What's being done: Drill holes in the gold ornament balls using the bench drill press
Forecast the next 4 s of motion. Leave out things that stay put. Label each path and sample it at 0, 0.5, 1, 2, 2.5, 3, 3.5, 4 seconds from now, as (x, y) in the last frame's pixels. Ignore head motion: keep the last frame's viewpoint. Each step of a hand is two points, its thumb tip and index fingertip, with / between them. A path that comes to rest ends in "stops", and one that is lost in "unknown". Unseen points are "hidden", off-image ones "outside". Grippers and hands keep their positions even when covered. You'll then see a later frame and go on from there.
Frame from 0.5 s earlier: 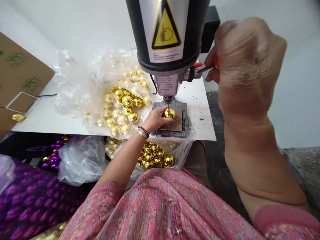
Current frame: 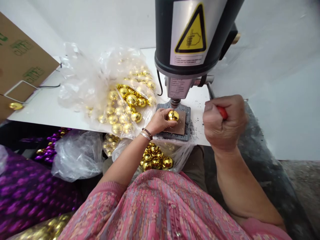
drill press lever with red grip: (220, 111) (215, 116) (225, 86) (231, 79) (230, 78) (232, 77) (223, 109) (207, 118)
gold ornament ball: (136, 117) (136, 117) (136, 117) (146, 116) (167, 116) (173, 116) stops
left hand: (176, 123)/(174, 111) (175, 123)/(174, 111) (175, 123)/(174, 111) (148, 121)/(146, 111) (169, 119)/(168, 113) (176, 121)/(174, 111) (177, 123)/(176, 112) (176, 122)/(175, 113)
right hand: (209, 105)/(205, 108) (206, 111)/(203, 109) (234, 73)/(218, 89) (244, 53)/(230, 78) (244, 47)/(233, 78) (247, 48)/(232, 79) (208, 102)/(208, 106) (198, 114)/(199, 112)

